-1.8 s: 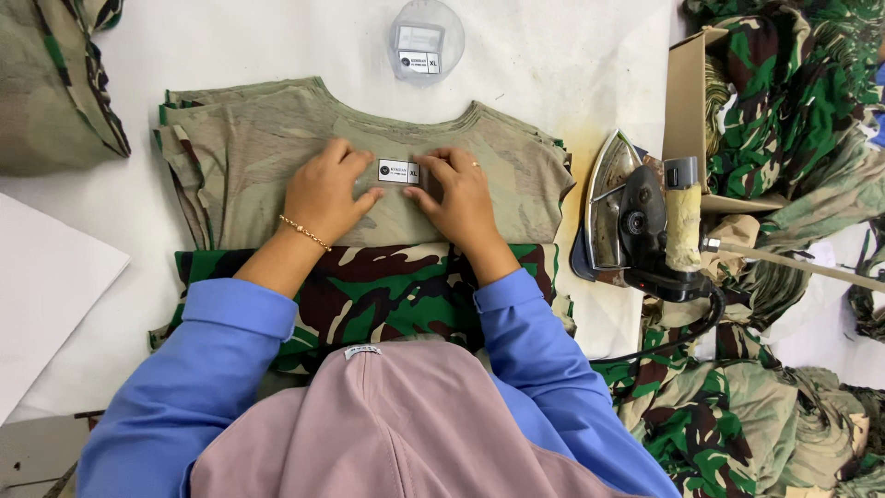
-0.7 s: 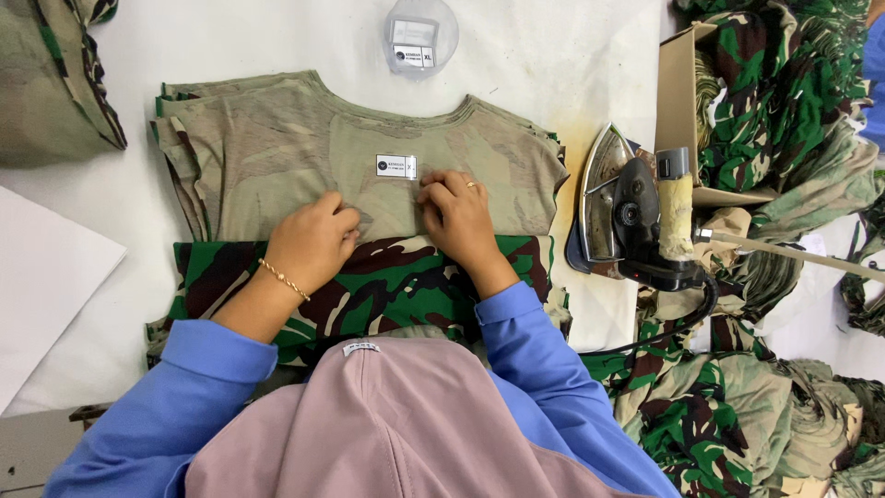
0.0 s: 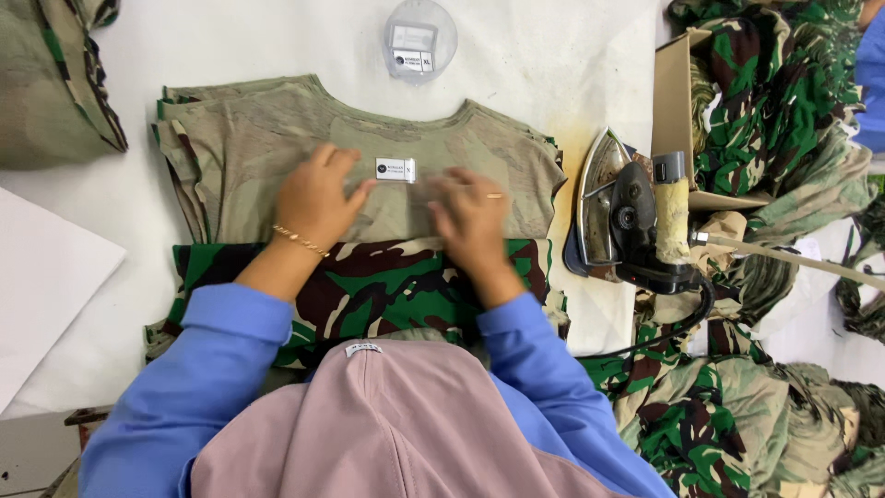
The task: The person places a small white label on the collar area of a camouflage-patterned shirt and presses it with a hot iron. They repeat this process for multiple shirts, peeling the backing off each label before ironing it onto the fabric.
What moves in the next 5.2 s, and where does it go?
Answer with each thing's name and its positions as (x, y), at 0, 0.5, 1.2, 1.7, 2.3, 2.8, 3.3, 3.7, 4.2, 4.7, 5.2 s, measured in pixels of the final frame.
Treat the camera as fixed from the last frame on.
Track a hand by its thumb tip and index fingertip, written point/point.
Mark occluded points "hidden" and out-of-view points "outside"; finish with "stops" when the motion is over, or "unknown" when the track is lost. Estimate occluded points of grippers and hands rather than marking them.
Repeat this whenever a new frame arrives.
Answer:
steam iron: (632, 217) (631, 218) (557, 197) (439, 168) (637, 211) stops
camouflage shirt: (380, 293) (380, 293) (380, 293) (380, 293) (380, 293) (378, 293) (382, 288) (389, 291) (390, 221) (381, 183) (382, 184)
left hand: (368, 187)/(359, 159) (370, 198)/(357, 165) (336, 204)/(330, 179) (291, 230)/(287, 207) (265, 314)/(263, 297) (374, 332)/(377, 313) (380, 311)/(381, 302) (357, 302)/(363, 296) (266, 178)/(277, 164) (279, 120)/(256, 126) (269, 88)/(262, 81)
right hand: (434, 203)/(433, 182) (646, 184)/(661, 192) (568, 177)/(595, 152) (408, 127)/(444, 109) (665, 169)/(688, 177) (406, 308)/(415, 300) (421, 277)/(428, 282) (477, 312)/(466, 294) (511, 209)/(511, 204) (509, 144)/(521, 152) (494, 129)/(500, 128)

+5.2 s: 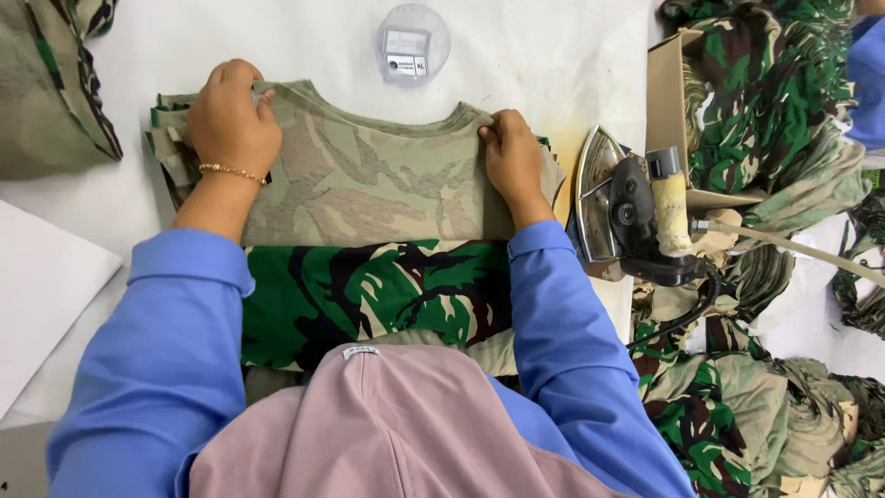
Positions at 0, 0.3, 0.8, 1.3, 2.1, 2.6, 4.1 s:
white XL label: hidden hidden hidden hidden (367, 301) (365, 310) (400, 289)
small stack of white labels: hidden hidden hidden (235, 111) (359, 314) (359, 318) (347, 285)
left hand: (261, 91)/(254, 84) (277, 110)/(255, 88) (331, 149)/(334, 139) (267, 121)/(267, 80) (365, 255)/(401, 237) (360, 255)/(396, 245) (395, 290)/(393, 273)
right hand: (488, 131)/(494, 129) (479, 142)/(477, 132) (413, 173)/(409, 140) (462, 193)/(462, 157) (358, 315)/(375, 294) (361, 320)/(375, 316) (404, 291)/(399, 281)

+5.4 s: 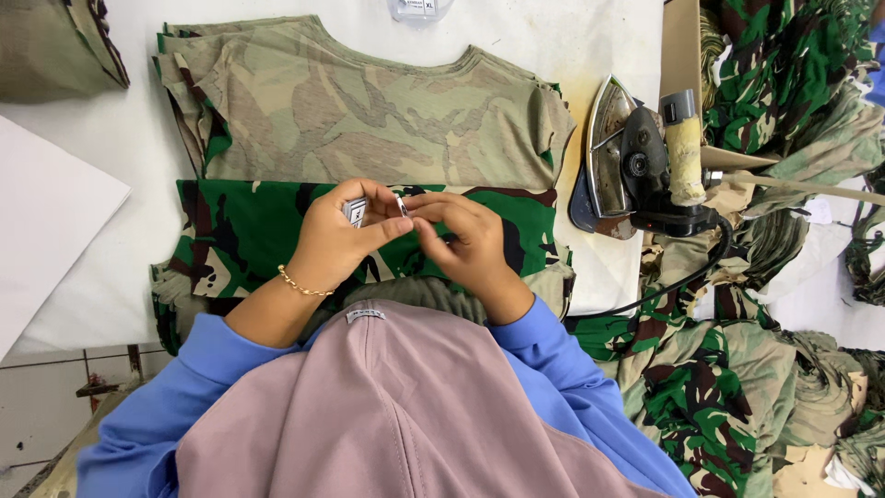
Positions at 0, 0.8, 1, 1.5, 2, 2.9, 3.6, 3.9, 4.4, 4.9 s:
steam iron: (646, 162) (646, 162) (646, 162) (646, 162) (646, 162) (646, 162) (640, 166) (524, 131) (424, 99) (637, 152)
white XL label: (401, 205) (408, 197) (408, 187) (401, 103) (401, 110) stops
white XL label: hidden hidden hidden hidden hidden hidden (299, 181) (282, 209) (295, 216) (235, 223)
small stack of white labels: (354, 212) (354, 206) (366, 182) (359, 126) (370, 143) (359, 145) (266, 183) (245, 215) (275, 222) (250, 263)
left hand: (409, 221)/(397, 199) (383, 188)/(384, 200) (386, 184)/(382, 185) (361, 128)/(360, 116) (371, 144)/(373, 132) (355, 146)/(356, 139) (298, 183)/(285, 169) (286, 216)/(273, 202) (307, 229)/(297, 228) (256, 231)/(266, 201)
right hand: (410, 216)/(406, 215) (424, 192)/(426, 161) (419, 181)/(418, 171) (406, 113)/(410, 80) (406, 122)/(409, 90) (458, 120)/(461, 104) (641, 125)/(670, 125) (508, 101)/(541, 78) (386, 47)/(429, 54) (631, 103)/(669, 98)

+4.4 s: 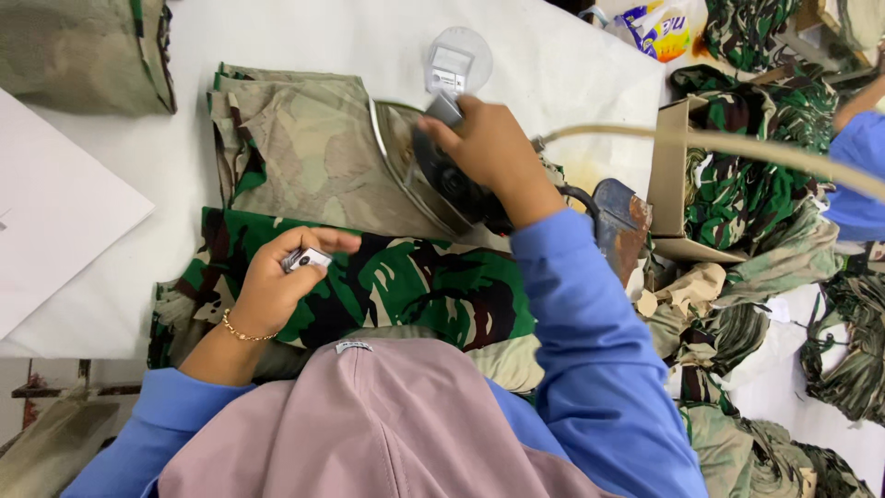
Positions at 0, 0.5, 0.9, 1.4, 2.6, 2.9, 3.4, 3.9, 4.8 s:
steam iron: (445, 166) (625, 238) (625, 246) stops
white XL label: (312, 259) (251, 255) (303, 268) (356, 314) (302, 109) (300, 89) (359, 181) (324, 165) (436, 213)
small stack of white labels: (293, 261) (257, 295) (296, 273) hidden hidden hidden hidden hidden (345, 233)
camouflage shirt: (387, 286) (387, 286) (387, 286) (376, 275) (400, 180) (401, 178) (403, 180) (400, 182) (388, 177)
left hand: (321, 272)/(314, 270) (269, 265)/(283, 238) (321, 284)/(325, 276) (359, 325)/(355, 312) (320, 118)/(308, 116) (311, 98)/(300, 87) (360, 179)/(377, 165) (327, 168)/(335, 141) (381, 245)/(382, 224)
right hand: (423, 122)/(457, 131) (625, 198)/(657, 198) (481, 253)/(502, 244) (399, 306)/(401, 303) (499, 162)/(509, 167) (498, 144)/(508, 147) (429, 214)/(439, 164) (477, 208)/(480, 176) (441, 203)/(437, 195)

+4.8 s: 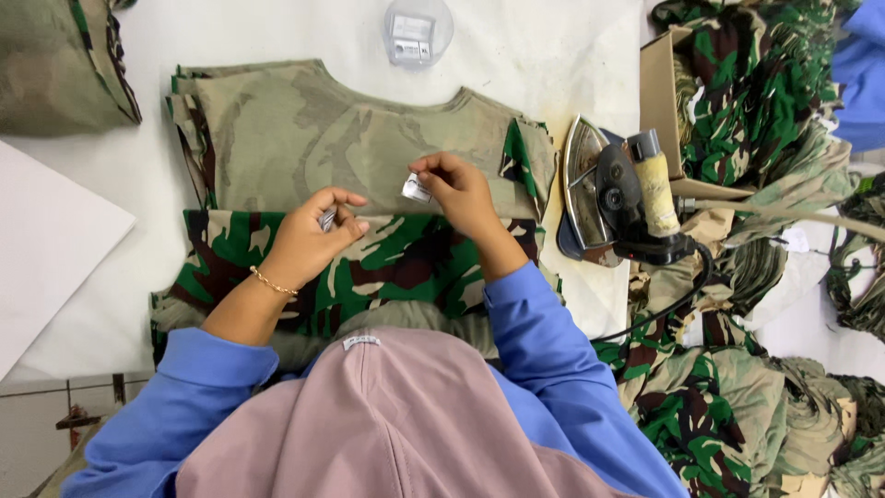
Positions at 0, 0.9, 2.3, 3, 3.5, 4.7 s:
steam iron: (622, 194) (622, 194) (548, 187) (419, 152) (606, 193) (627, 204)
white XL label: (418, 187) (403, 145) stops
left hand: (365, 226)/(363, 204) (381, 161)/(384, 133) (284, 245)/(285, 222) (345, 288)/(350, 268) (330, 301)/(333, 280) (275, 294)/(277, 285)
right hand: (421, 176)/(416, 168) (412, 160)/(416, 134) (548, 151)/(567, 129) (384, 116)/(427, 107) (605, 159)/(646, 137) (481, 290)/(478, 277)

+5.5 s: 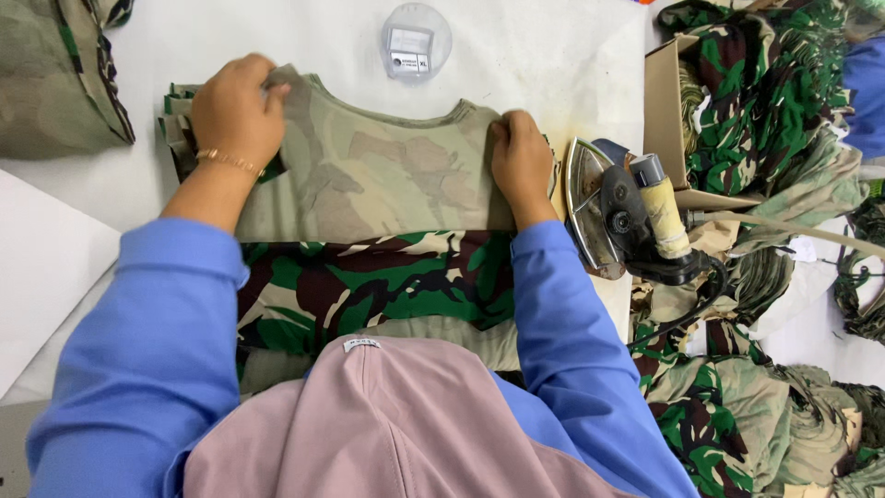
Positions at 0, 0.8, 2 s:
camouflage shirt: (384, 177) (381, 178) (401, 193)
left hand: (283, 82)/(270, 88) (353, 162)/(373, 135) (380, 284)/(386, 215)
right hand: (500, 129)/(506, 127) (404, 165)/(407, 126) (378, 280)/(375, 266)

